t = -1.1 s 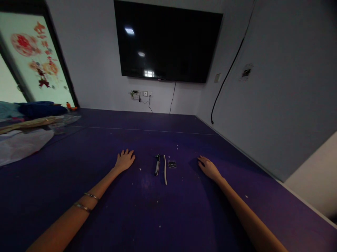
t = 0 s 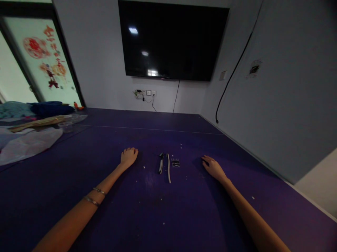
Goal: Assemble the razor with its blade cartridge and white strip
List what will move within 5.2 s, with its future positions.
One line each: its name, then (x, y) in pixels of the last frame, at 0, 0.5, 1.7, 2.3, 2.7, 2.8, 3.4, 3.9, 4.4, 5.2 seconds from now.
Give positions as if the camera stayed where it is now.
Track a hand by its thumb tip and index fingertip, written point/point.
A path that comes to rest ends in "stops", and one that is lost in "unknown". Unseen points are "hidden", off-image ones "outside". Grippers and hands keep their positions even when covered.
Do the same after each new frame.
black and silver razor handle: (161, 165) (161, 164) (144, 152) (145, 156) (146, 156) (146, 156) (147, 156) (156, 151) (162, 152) (164, 153)
small dark blade cartridge: (161, 155) (163, 155) (149, 147) (151, 150) (151, 150) (152, 150) (152, 151) hidden hidden hidden
left hand: (138, 150)/(137, 150) (164, 158)/(160, 160) (147, 149)/(149, 151) (148, 149)/(147, 155) (149, 148)/(148, 155) (149, 149)/(148, 155) (150, 147)/(149, 154) (158, 146)/(161, 150) (167, 149)/(166, 149) (169, 150)/(166, 149)
right hand: (203, 162)/(201, 157) (203, 162)/(201, 157) (203, 162)/(201, 157) (203, 162)/(201, 157) (203, 162)/(201, 158) (203, 162)/(201, 157) (203, 162)/(201, 158) (203, 162)/(201, 157) (203, 162)/(201, 158) (165, 166)/(170, 167)

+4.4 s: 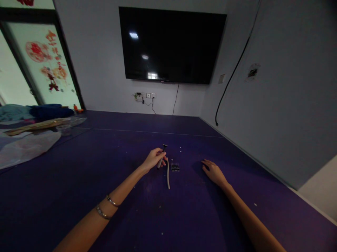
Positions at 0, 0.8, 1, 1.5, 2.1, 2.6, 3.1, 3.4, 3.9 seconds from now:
black and silver razor handle: (162, 156) (163, 157) (164, 158) (165, 157) (166, 160) stops
long white strip: (168, 174) (168, 172) (168, 172) (177, 147) (176, 153) (177, 153) (177, 155) (177, 156) (179, 153)
left hand: (167, 153)/(165, 154) (168, 154)/(165, 154) (169, 155)/(165, 155) (169, 157)/(164, 156) (171, 162)/(167, 159) stops
right hand: (203, 166)/(201, 162) (164, 171)/(169, 172) (165, 171)/(168, 173) (185, 152)/(183, 155) (187, 154)/(184, 152) (187, 154)/(185, 153) stops

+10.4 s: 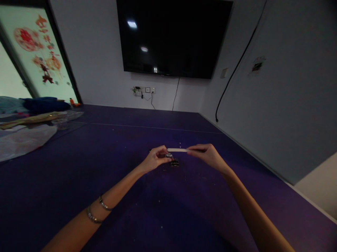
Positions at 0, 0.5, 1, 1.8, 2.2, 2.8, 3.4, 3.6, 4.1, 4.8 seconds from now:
black and silver razor handle: (167, 157) (165, 156) (166, 155) (160, 148) (161, 147) (161, 149) (163, 150) stops
long white strip: (179, 150) (179, 154) (184, 143) (175, 145) (174, 152) (176, 153) (174, 158) (176, 153) (174, 157) (174, 157)
left hand: (172, 161)/(167, 157) (172, 160)/(167, 156) (171, 156)/(165, 154) (162, 146)/(164, 147) (162, 147)/(164, 148) (163, 149)/(166, 150) (165, 150)/(167, 151) stops
right hand: (189, 153)/(186, 151) (190, 155)/(186, 153) (191, 149)/(189, 147) (179, 152)/(177, 150) (178, 162)/(175, 158) (177, 164)/(175, 159) (176, 166)/(174, 161) (176, 165)/(174, 159) (174, 167)/(173, 160) (173, 167)/(172, 162)

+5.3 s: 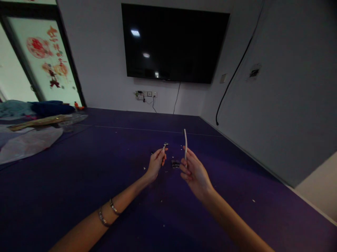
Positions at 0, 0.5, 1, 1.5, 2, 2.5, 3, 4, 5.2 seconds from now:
black and silver razor handle: (163, 153) (163, 152) (167, 157) (168, 158) (170, 163) (170, 164) (168, 157) stops
long white strip: (186, 144) (188, 146) (179, 153) (182, 155) (179, 155) (179, 155) (187, 145) (171, 157) (173, 163)
left hand: (166, 150)/(168, 150) (168, 152)/(168, 154) (169, 154)/(173, 155) (170, 155)/(174, 159) (171, 158)/(174, 164) (172, 158)/(173, 166) (169, 154)/(172, 159) stops
right hand: (185, 154)/(183, 149) (192, 151)/(191, 161) (186, 156)/(187, 167) (187, 157)/(188, 168) (185, 158)/(186, 168) (185, 158)/(187, 168) (189, 155)/(186, 159) (172, 170)/(167, 175) (174, 173)/(168, 178)

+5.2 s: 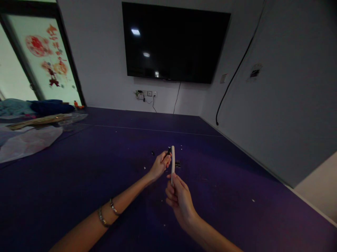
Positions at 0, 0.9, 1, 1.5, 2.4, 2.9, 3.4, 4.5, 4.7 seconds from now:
black and silver razor handle: (167, 156) (167, 155) (167, 155) (167, 161) (168, 165) (168, 165) (167, 164) (165, 153) (165, 153)
long white strip: (173, 163) (176, 164) (180, 156) (175, 144) (174, 153) (175, 153) (177, 153) (175, 168) (171, 176)
left hand: (171, 155)/(172, 157) (171, 154)/(171, 157) (170, 154)/(171, 156) (168, 158)/(170, 159) (169, 161)/(171, 162) (169, 161)/(171, 162) (169, 160)/(170, 161) (170, 148)/(171, 150) (169, 148)/(171, 150)
right hand: (175, 173)/(169, 178) (176, 175)/(171, 178) (179, 167)/(175, 169) (182, 148)/(181, 151) (181, 154)/(181, 156) (183, 154)/(183, 157) (184, 154)/(184, 158) (174, 165)/(175, 170) (170, 172)/(172, 175)

